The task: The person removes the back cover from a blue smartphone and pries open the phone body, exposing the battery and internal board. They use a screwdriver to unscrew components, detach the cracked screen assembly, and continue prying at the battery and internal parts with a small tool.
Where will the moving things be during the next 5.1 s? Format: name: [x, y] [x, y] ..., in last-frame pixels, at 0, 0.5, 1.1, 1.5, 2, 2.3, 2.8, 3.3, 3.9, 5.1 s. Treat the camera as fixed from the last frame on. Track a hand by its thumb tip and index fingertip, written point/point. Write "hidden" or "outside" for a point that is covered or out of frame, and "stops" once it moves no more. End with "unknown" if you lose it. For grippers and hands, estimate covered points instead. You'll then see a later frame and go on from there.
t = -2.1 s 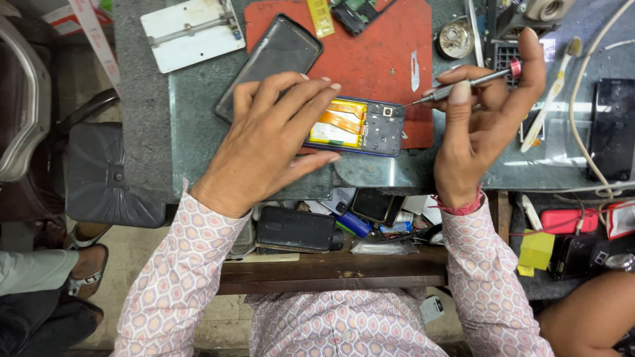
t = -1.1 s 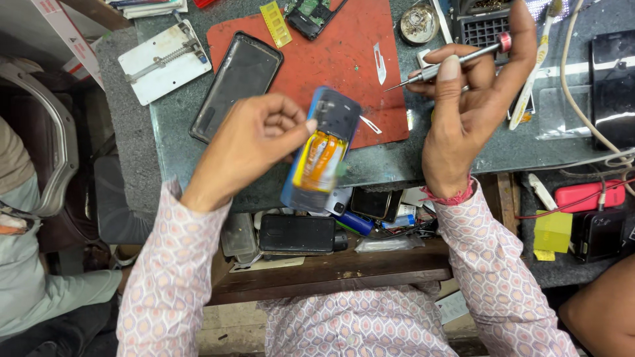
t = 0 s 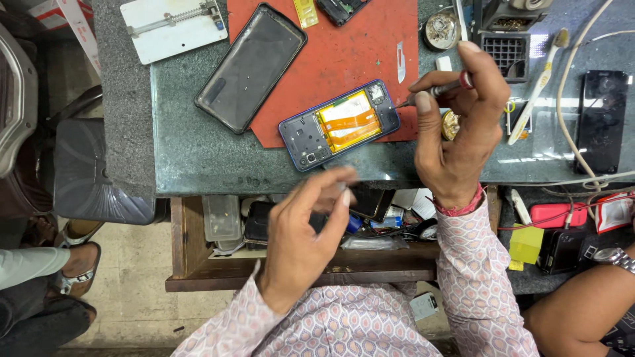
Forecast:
blue smartphone with cracked screen: [339, 125] [333, 122] [313, 110] stops
silver precision screwdriver with red cap: [437, 92] [415, 96] [378, 74] [379, 73] [380, 84] [378, 77] [399, 72] [396, 71] [388, 69] [386, 68]
left hand: [347, 198]/[348, 168] [344, 154]/[326, 89] [326, 140]/[307, 79] [360, 126]/[353, 85] [362, 125]/[351, 95] [359, 126]/[349, 83] [361, 110]/[352, 95] [363, 121]/[355, 86] [359, 125]/[355, 90] [368, 97]/[357, 67]
right hand: [426, 90]/[468, 60] [386, 100]/[423, 66] [379, 84]/[373, 42] [383, 79]/[375, 31] [374, 86]/[367, 47] [367, 87]/[380, 31] [388, 75]/[424, 26] [384, 78]/[406, 34] [379, 77]/[378, 40] [373, 82]/[388, 24]

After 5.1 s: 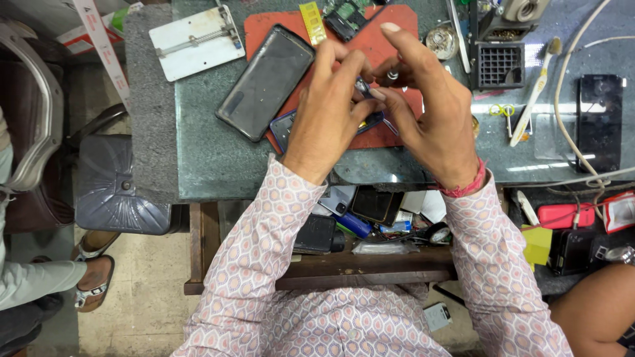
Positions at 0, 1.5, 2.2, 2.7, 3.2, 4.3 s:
silver precision screwdriver with red cap: [393, 75] [413, 95] [403, 98] [399, 93] [402, 101] [440, 72]
left hand: [377, 103]/[366, 76] [372, 104]/[370, 88] [263, 81]/[259, 75] [299, 96]/[299, 84] [372, 131]/[372, 106] [372, 116]/[370, 112]
right hand: [381, 89]/[394, 36] [399, 103]/[429, 55] [401, 91]/[403, 60] [409, 100]/[394, 56] [395, 101]/[395, 68] [432, 74]/[482, 32]

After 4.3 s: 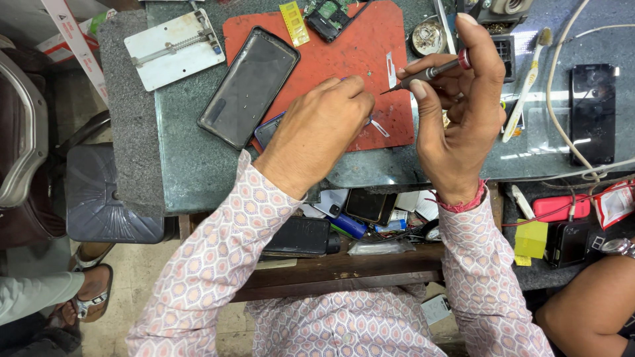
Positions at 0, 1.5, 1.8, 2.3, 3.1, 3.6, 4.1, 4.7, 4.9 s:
silver precision screwdriver with red cap: [427, 74] [414, 87] [390, 92] [370, 94] [369, 85] [381, 80] [377, 65] [373, 65] [369, 61]
left hand: [360, 119]/[357, 116] [337, 109]/[333, 100] [243, 95]/[247, 80] [276, 108]/[279, 91] [342, 133]/[344, 102] [340, 127]/[335, 89] [350, 146]/[324, 75] [349, 149]/[332, 80] [350, 148]/[333, 79]
right hand: [419, 76]/[468, 32] [403, 91]/[442, 49] [382, 98]/[408, 57] [366, 100]/[372, 59] [359, 101]/[369, 43] [376, 85]/[399, 39] [372, 74]/[388, 25] [363, 78]/[376, 27] [373, 77]/[365, 21]

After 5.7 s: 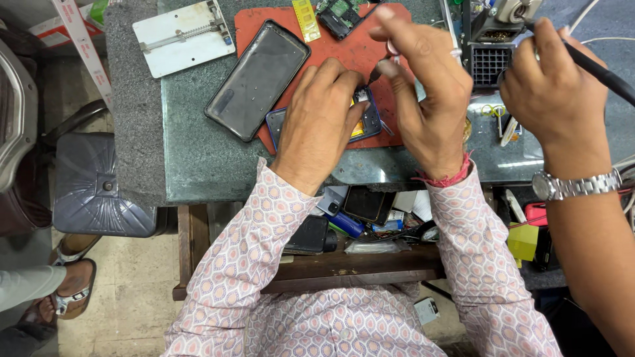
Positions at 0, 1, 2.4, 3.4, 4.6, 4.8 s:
blue smartphone with cracked screen: [323, 120] [325, 122] [324, 123] [316, 96] [312, 101] [313, 101]
silver precision screwdriver with red cap: [383, 62] [405, 63] [414, 76] stops
small thin metal pry blade: [387, 128] [387, 128] [387, 128] [384, 108] [352, 153] [354, 153]
left hand: [364, 107]/[361, 81] [372, 98]/[362, 86] [336, 155]/[324, 91] [319, 82]/[322, 41] [275, 84]/[301, 69] [277, 85]/[298, 81]
right hand: [386, 68]/[385, 30] [400, 70]/[437, 17] [409, 128]/[412, 116] [391, 119]/[398, 104] [368, 163]/[368, 154] [369, 165]/[367, 154]

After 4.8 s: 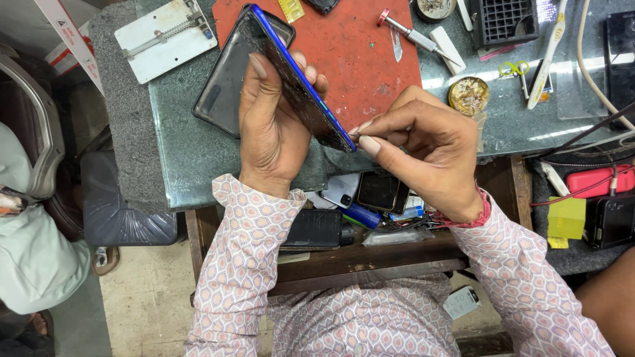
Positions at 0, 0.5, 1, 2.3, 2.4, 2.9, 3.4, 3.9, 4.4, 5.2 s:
blue smartphone with cracked screen: [302, 80] [298, 77] [293, 79] [206, 65] [183, 65] [154, 74] [156, 78] [199, 70] [298, 60] [321, 66]
small thin metal pry blade: [354, 133] [357, 132] [353, 130] [389, 110] stops
left hand: [257, 66]/[281, 59] [259, 67]/[281, 58] [263, 64]/[281, 52] [174, 37]/[173, 20] [147, 38]/[148, 25] [116, 49]/[118, 34] [119, 54]/[124, 42] [157, 49]/[156, 12] [322, 52]/outside [356, 69]/outside
right hand: [371, 144]/[367, 131] [375, 140]/[371, 129] [365, 143]/[361, 129] [286, 97]/[273, 71] [262, 93]/[250, 73] [245, 102]/[216, 82] [250, 94]/[211, 80] [265, 143]/[257, 98] [361, 123]/[350, 104] [369, 121]/[369, 111]

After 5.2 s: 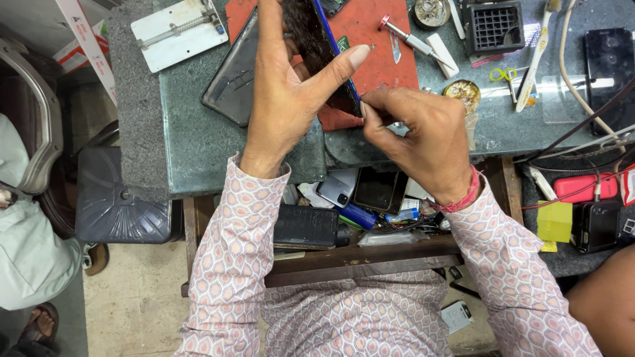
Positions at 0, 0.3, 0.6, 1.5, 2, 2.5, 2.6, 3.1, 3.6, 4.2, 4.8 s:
blue smartphone with cracked screen: [325, 55] [322, 53] [322, 55] [338, 69] [347, 74] [377, 75] [380, 78] [391, 75] [407, 85] [403, 17] [335, 48]
left hand: [358, 56]/outside [357, 54]/outside [359, 60]/outside [319, 30]/[337, 25] [360, 90]/[350, 31] [393, 116]/[391, 41] [394, 119]/[388, 20] [395, 116]/outside [396, 127]/[422, 10] [387, 56]/outside [356, 61]/outside
right hand: [368, 110]/[368, 100] [364, 110]/[366, 98] [360, 112]/[366, 105] [354, 87]/[366, 78] [368, 66]/[378, 45] [408, 57]/[407, 56] [422, 70]/[416, 63] [446, 104]/[424, 55] [438, 96]/[429, 58] [492, 54]/[495, 20] [379, 114]/[379, 96]

